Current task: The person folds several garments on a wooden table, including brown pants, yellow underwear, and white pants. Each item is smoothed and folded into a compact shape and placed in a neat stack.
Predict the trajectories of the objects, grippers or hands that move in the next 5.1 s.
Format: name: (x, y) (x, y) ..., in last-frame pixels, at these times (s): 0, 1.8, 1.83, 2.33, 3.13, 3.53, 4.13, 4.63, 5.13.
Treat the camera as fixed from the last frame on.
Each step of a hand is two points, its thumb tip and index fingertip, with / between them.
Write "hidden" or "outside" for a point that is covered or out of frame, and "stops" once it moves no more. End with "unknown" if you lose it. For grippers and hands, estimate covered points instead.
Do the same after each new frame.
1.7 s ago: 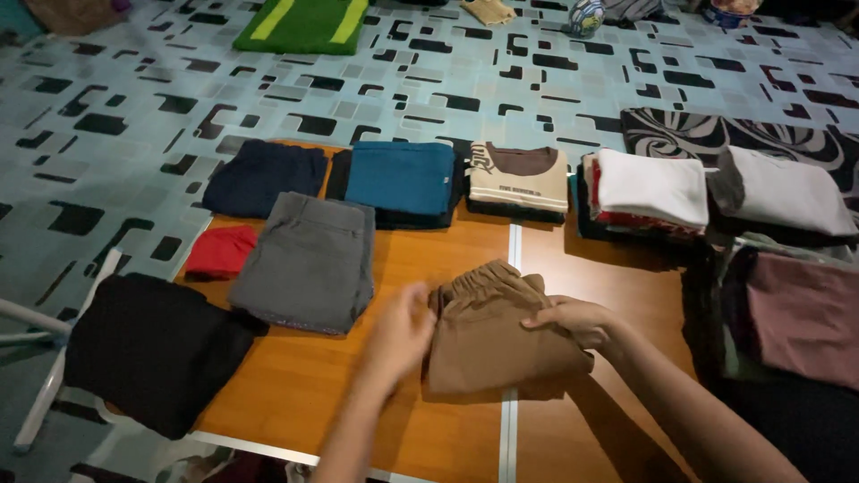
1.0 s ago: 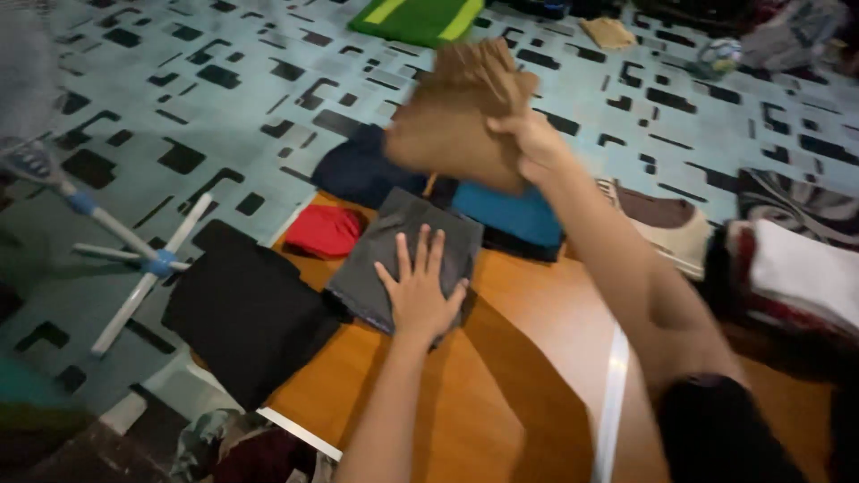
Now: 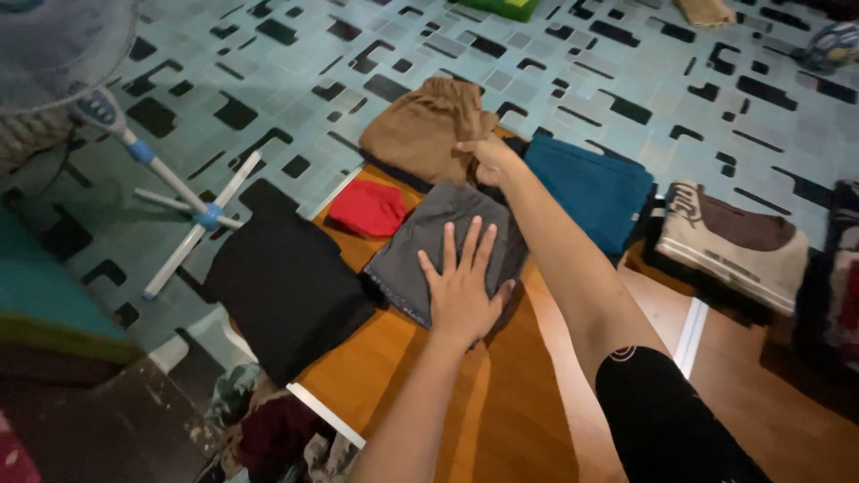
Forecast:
yellow underwear with purple waistband: hidden hidden hidden hidden (598, 452) (622, 435) outside outside outside
right hand: (455, 146)/(468, 133) (531, 344)/(533, 324) (531, 344)/(532, 324) (529, 348)/(530, 332) (628, 424)/(609, 385) (691, 445)/(685, 412) (754, 482)/outside outside outside

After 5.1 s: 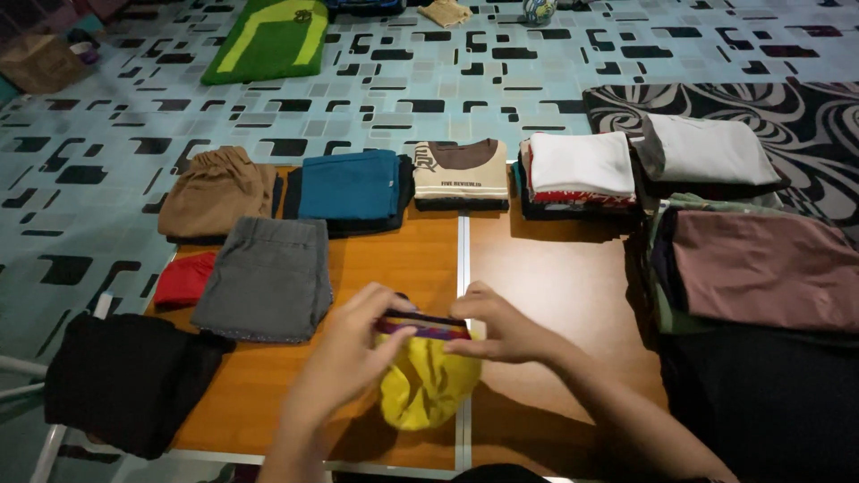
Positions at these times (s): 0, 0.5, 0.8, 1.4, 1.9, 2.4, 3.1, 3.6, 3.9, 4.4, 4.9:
yellow underwear with purple waistband: (425, 368) (441, 324) (459, 260) (451, 313) (447, 312) (444, 316) (446, 309) (452, 301) stops
left hand: (405, 332)/(409, 318) (361, 294)/(355, 287) (379, 243)/(373, 241) (441, 311)/(433, 279) (427, 301)/(407, 282) (419, 304)/(394, 294) (407, 286)/(388, 263) (442, 336)/(434, 280) (464, 352)/(429, 283) (464, 351)/(425, 283) (444, 292)/(425, 259)
right hand: (444, 350)/(449, 343) (519, 295)/(529, 294) (537, 282)/(539, 272) (451, 305)/(441, 278) (466, 289)/(467, 271) (461, 307)/(475, 292) (468, 287)/(475, 283) (433, 321)/(427, 285) (460, 290)/(461, 258) stops

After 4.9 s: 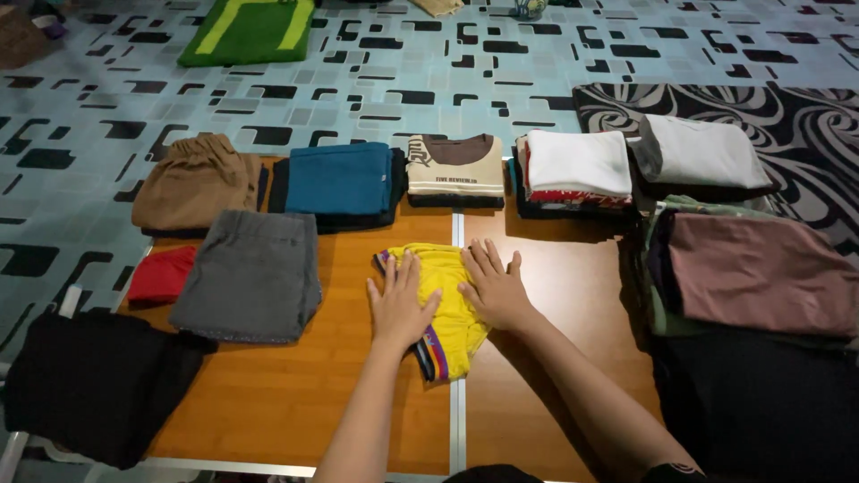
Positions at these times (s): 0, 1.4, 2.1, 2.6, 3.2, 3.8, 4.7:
left hand: (439, 293)/(420, 259) (443, 298)/(431, 263) (466, 379)/(428, 284) (465, 380)/(427, 287) (444, 302)/(431, 278) (414, 281)/(419, 292) (405, 289)/(398, 285)
right hand: (456, 286)/(459, 253) (477, 272)/(480, 243) (457, 292)/(456, 259) (436, 309)/(430, 274) (487, 276)/(510, 263) (435, 322)/(434, 305) (435, 310)/(436, 273)

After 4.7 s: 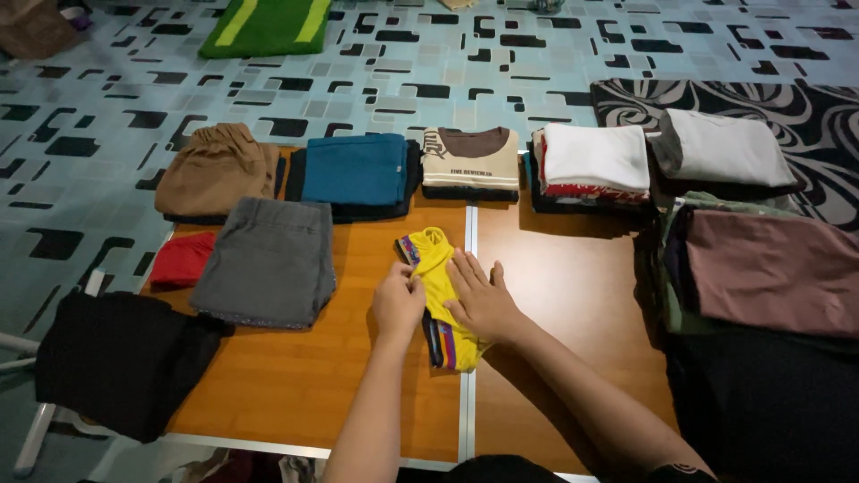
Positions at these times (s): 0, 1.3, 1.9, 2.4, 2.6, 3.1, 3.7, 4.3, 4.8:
yellow underwear with purple waistband: (440, 295) (461, 299) (465, 289) (463, 288) (467, 280) (463, 285) (462, 284) (470, 279) (457, 282)
left hand: (416, 278)/(410, 274) (473, 341)/(440, 266) (467, 315)/(456, 273) (470, 320)/(444, 268) (460, 321)/(444, 268) (453, 315)/(443, 273) (458, 317)/(443, 271) (427, 291)/(417, 258) (401, 263)/(421, 264)
right hand: (445, 300)/(447, 264) (437, 303)/(431, 268) (467, 275)/(471, 240) (472, 277)/(474, 243) (445, 294)/(442, 259) (461, 285)/(460, 247) (460, 286)/(464, 248) (440, 325)/(440, 264) (426, 319)/(409, 306)

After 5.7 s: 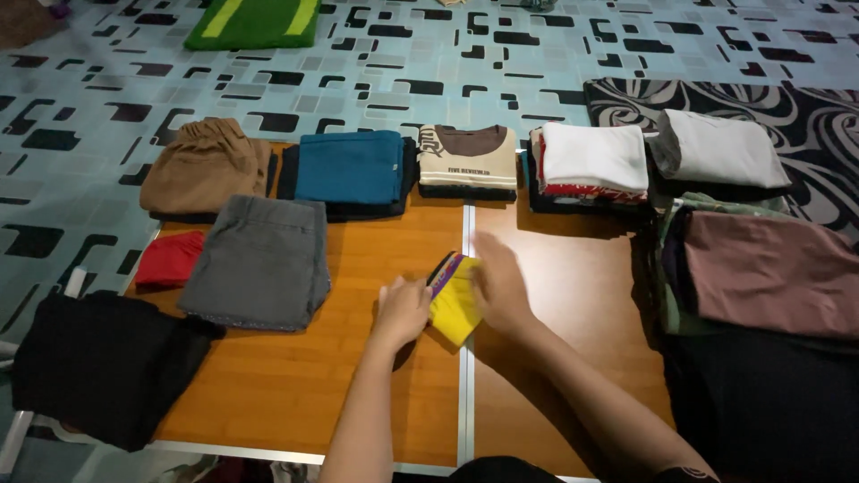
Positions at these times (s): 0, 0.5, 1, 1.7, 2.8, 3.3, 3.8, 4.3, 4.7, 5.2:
left hand: (430, 289)/(431, 288) (433, 282)/(416, 268) (442, 286)/(436, 260) (442, 304)/(433, 265) (445, 299)/(435, 267) (458, 292)/(456, 261) (433, 292)/(431, 262) stops
right hand: (472, 275)/(467, 241) (445, 284)/(443, 255) (471, 268)/(484, 257) (434, 300)/(430, 262) (443, 291)/(443, 256) (464, 274)/(460, 246) (439, 291)/(437, 253) (455, 277)/(458, 243) (452, 281)/(452, 249) (440, 295)/(438, 259)

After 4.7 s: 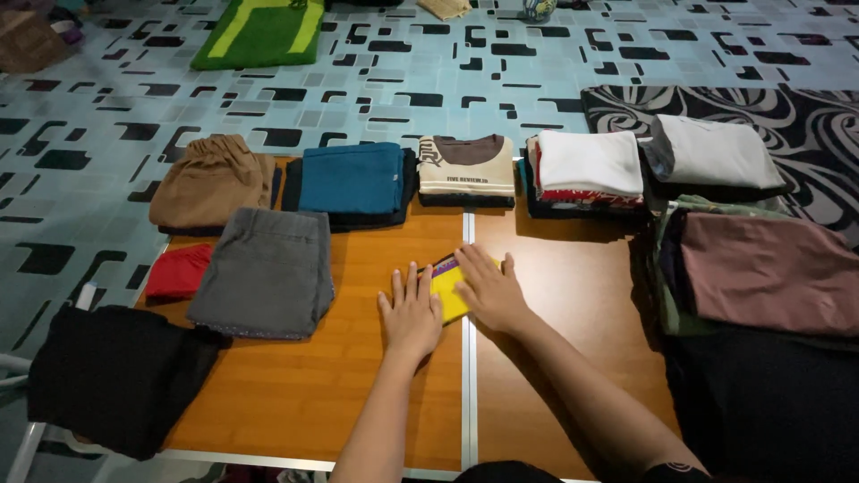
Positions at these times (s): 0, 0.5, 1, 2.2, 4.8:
yellow underwear with purple waistband: (452, 288) (452, 286) (457, 283) (454, 279) (172, 267)
left hand: (433, 297)/(430, 268) (433, 299)/(429, 268) (431, 299)/(426, 269) (356, 273)/(344, 252) unknown
right hand: (454, 285)/(453, 254) (442, 299)/(440, 264) (432, 310)/(427, 273) (449, 268)/(457, 256) (358, 312)/(345, 294)

